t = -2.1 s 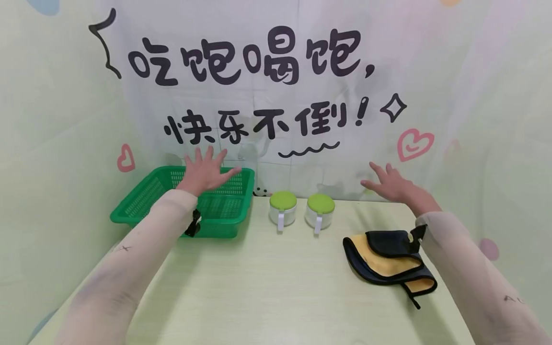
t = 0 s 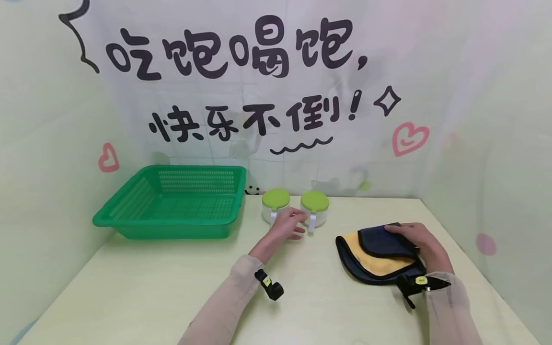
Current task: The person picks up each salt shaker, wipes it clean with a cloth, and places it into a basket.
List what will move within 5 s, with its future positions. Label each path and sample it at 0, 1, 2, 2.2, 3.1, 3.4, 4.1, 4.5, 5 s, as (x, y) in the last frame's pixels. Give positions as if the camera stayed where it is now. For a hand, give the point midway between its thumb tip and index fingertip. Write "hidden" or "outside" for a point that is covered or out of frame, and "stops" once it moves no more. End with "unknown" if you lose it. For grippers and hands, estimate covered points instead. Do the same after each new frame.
clear salt shaker with green lid: (315, 208) (315, 208) (311, 211) (311, 207) (315, 191) (320, 188) (331, 193) (332, 193) (326, 191)
navy and yellow cloth: (379, 253) (385, 231) (380, 223) (378, 223) (353, 233) (346, 237) (348, 253) (349, 254) (346, 264)
left hand: (298, 213) (309, 221) (300, 215) (299, 212) (292, 197) (298, 197) (307, 202) (307, 203) (303, 200)
right hand: (381, 228) (388, 200) (381, 193) (378, 195) (350, 201) (334, 201) (323, 212) (320, 215) (316, 224)

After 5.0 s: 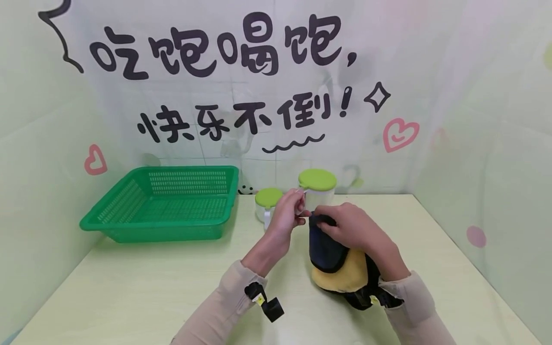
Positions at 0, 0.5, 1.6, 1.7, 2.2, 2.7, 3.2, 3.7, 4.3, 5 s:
navy and yellow cloth: (339, 261) (335, 249) (338, 246) (337, 246) (336, 245) (340, 256) (336, 247) (343, 255) (342, 247) (344, 247)
left hand: (295, 198) (293, 198) (292, 197) (291, 197) (291, 197) (284, 194) (286, 197) (286, 195) (286, 197) (281, 195)
right hand: (308, 222) (309, 211) (313, 208) (313, 207) (314, 206) (309, 219) (311, 209) (313, 218) (318, 209) (317, 210)

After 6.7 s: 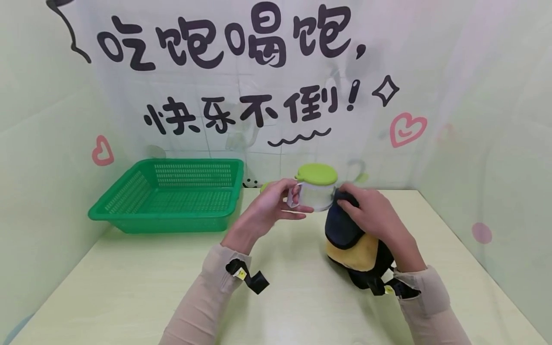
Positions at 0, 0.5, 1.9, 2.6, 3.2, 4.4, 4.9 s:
clear salt shaker with green lid: (317, 187) (320, 189) (322, 189) (322, 192) (323, 194) stops
navy and yellow cloth: (354, 240) (356, 237) (362, 244) (360, 236) (360, 237) (353, 227) (354, 244)
right hand: (331, 199) (335, 195) (335, 201) (338, 192) (336, 194) (338, 188) (330, 208)

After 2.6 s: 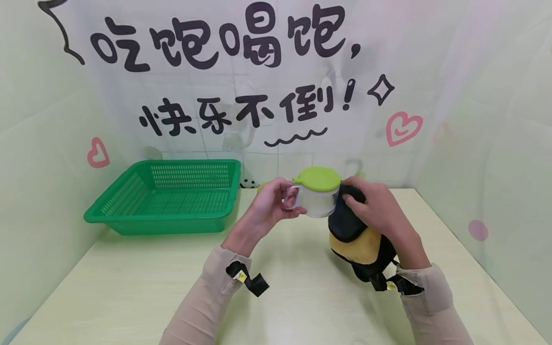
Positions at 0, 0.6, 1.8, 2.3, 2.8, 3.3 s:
clear salt shaker with green lid: (318, 192) (319, 194) (323, 198) (320, 197) (328, 205) (327, 203)
navy and yellow cloth: (356, 235) (356, 236) (350, 226) (350, 243) (350, 232) (337, 240)
right hand: (334, 191) (333, 193) (334, 187) (327, 207) (334, 190) (327, 207)

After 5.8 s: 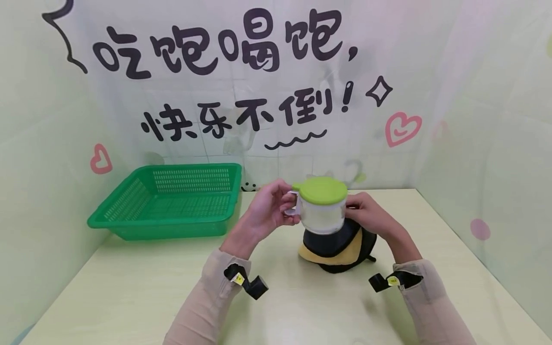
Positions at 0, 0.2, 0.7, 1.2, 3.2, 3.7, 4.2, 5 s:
clear salt shaker with green lid: (323, 204) (314, 198) (304, 191) (305, 188) (172, 191) stops
navy and yellow cloth: (338, 243) (342, 238) (349, 239) (350, 242) (364, 238) stops
left hand: (279, 195) (270, 191) (261, 186) (264, 187) (157, 193) (155, 197) (147, 173) (252, 199)
right hand: (327, 211) (327, 207) (328, 205) (330, 209) (344, 201) stops

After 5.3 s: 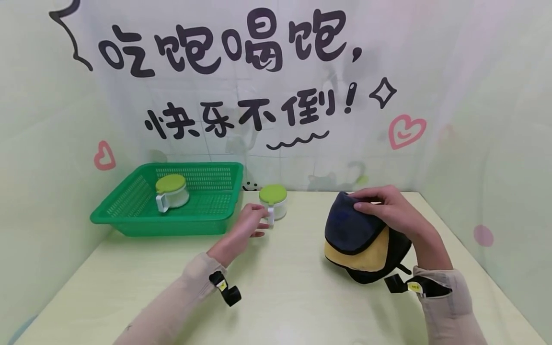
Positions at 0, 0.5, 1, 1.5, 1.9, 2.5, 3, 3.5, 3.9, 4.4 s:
clear salt shaker with green lid: (273, 202) (273, 202) (273, 202) (274, 203) (271, 204) (276, 195) (292, 196) (301, 198) stops
navy and yellow cloth: (361, 238) (361, 238) (361, 237) (360, 237) (358, 238) (355, 237) (341, 243) (333, 245) (334, 251) (333, 244)
left hand: (260, 211) (270, 217) (267, 213) (268, 214) (262, 211) (265, 200) (278, 204) (287, 209) stops
right hand: (343, 201) (342, 202) (342, 200) (342, 201) (338, 202) (334, 203) (315, 207) (306, 213) (304, 221) (308, 210)

